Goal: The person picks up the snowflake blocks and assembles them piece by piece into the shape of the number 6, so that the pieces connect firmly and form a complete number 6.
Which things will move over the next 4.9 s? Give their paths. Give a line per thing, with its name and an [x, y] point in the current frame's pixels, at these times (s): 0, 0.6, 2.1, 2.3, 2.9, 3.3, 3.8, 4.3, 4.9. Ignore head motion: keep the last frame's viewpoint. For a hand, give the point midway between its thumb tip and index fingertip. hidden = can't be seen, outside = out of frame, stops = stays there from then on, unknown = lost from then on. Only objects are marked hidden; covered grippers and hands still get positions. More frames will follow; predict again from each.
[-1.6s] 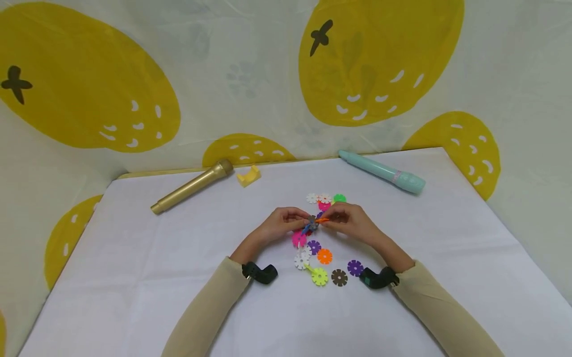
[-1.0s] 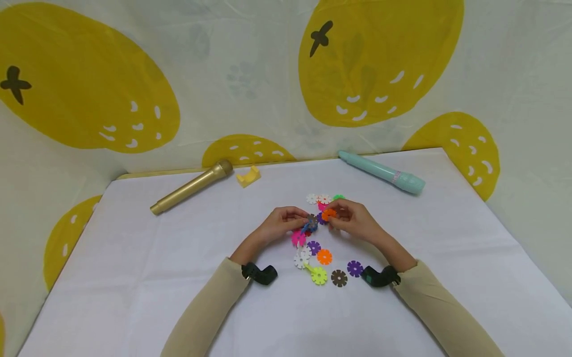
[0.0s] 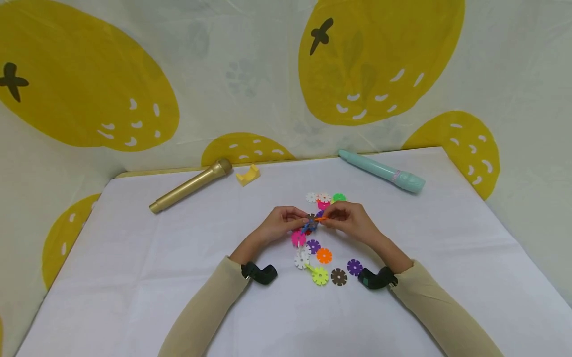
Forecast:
orange snowflake block: [322, 219] [320, 213] [314, 210] [315, 210] [316, 211] [316, 213] [316, 215] [311, 212] [311, 210]
orange snowflake block: [324, 256] [324, 256] [327, 239] [328, 222] [330, 209] [327, 212] [325, 215] [321, 209] [320, 207]
right hand: [329, 221] [334, 226] [332, 237] [335, 219] [339, 206] [336, 208] [334, 210] [331, 212] [324, 240]

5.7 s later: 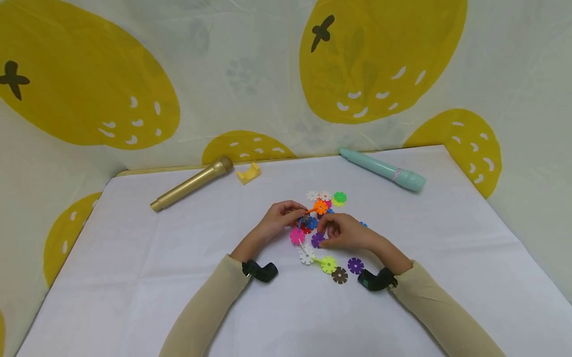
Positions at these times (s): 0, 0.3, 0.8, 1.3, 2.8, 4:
multicolored snowflake block chain: [298, 236] [298, 237] [300, 237] [302, 238] [304, 255] [305, 254]
orange snowflake block: [311, 210] [311, 210] [309, 209] [309, 209] [305, 223] [304, 223]
orange snowflake block: [321, 206] [320, 206] [318, 205] [318, 204] [312, 215] [310, 214]
purple snowflake block: [317, 240] [321, 233] [328, 211] [328, 206] [321, 213] [320, 213]
right hand: [325, 240] [330, 231] [339, 213] [339, 208] [330, 218] [332, 221]

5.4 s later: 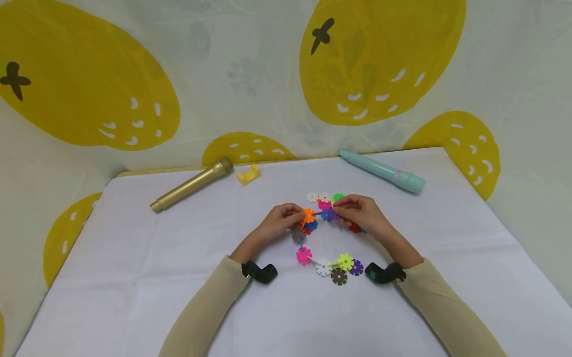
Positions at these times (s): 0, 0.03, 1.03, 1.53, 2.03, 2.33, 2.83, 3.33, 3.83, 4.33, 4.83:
right hand: [340, 210] [340, 209] [335, 210] [339, 210] [338, 217] [337, 217] [336, 221] [335, 225] [337, 219] [343, 213] [342, 212]

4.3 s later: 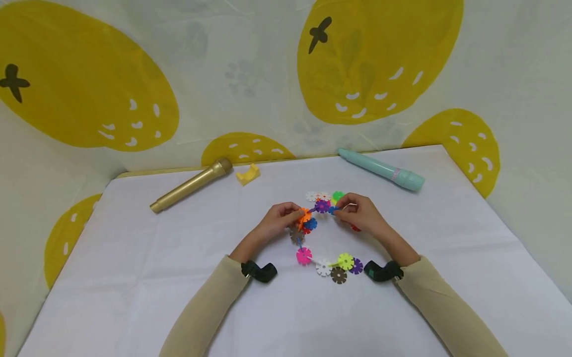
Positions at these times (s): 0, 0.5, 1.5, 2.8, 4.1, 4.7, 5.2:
multicolored snowflake block chain: [304, 256] [303, 255] [305, 262] [310, 272] [312, 273] [314, 268] [318, 262]
orange snowflake block: [300, 223] [300, 223] [298, 233] [296, 244] [295, 246] [297, 240] [296, 239]
orange snowflake block: [305, 214] [304, 214] [302, 223] [296, 234] [295, 235] [296, 229] [295, 229]
purple snowflake block: [313, 209] [312, 209] [309, 216] [303, 227] [303, 228] hidden hidden
purple snowflake block: [322, 205] [321, 204] [318, 210] [310, 220] [310, 221] [306, 210] [304, 210]
blue snowflake block: [333, 209] [332, 209] [328, 211] [321, 219] [322, 220] [315, 206] [313, 206]
right hand: [342, 212] [341, 211] [336, 214] [329, 221] [343, 216] [366, 220] [364, 223]

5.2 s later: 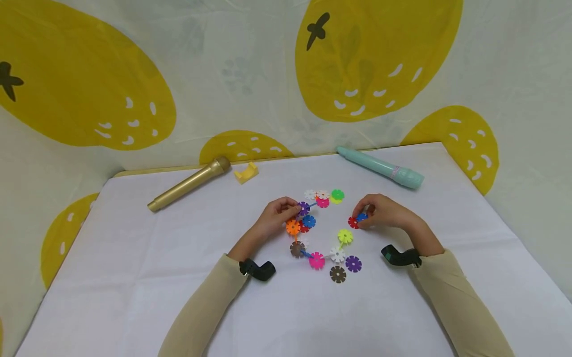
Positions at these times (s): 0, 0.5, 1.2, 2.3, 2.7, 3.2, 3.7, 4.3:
blue snowflake block: [312, 204] [314, 207] [315, 208] stops
red snowflake block: [354, 222] [353, 221] [354, 222] [331, 209] [327, 212] stops
blue snowflake block: [361, 218] [361, 217] [361, 218] [363, 230] stops
right hand: [363, 221] [361, 222] [359, 223] [341, 205] [336, 208] [335, 211] [333, 212] [338, 212]

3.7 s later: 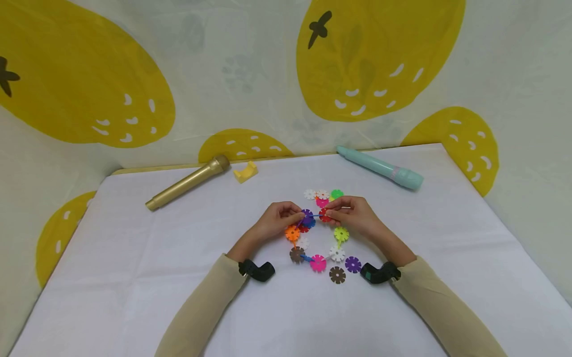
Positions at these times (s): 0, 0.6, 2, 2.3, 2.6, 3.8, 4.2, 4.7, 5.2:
purple snowflake block: [353, 265] [353, 265] [353, 265] [353, 265] [353, 264] [355, 265] [359, 261] [346, 232] [336, 215]
right hand: [333, 212] [338, 212] [361, 256] [357, 260] [359, 262] [359, 265] [364, 259] [355, 233] [347, 218]

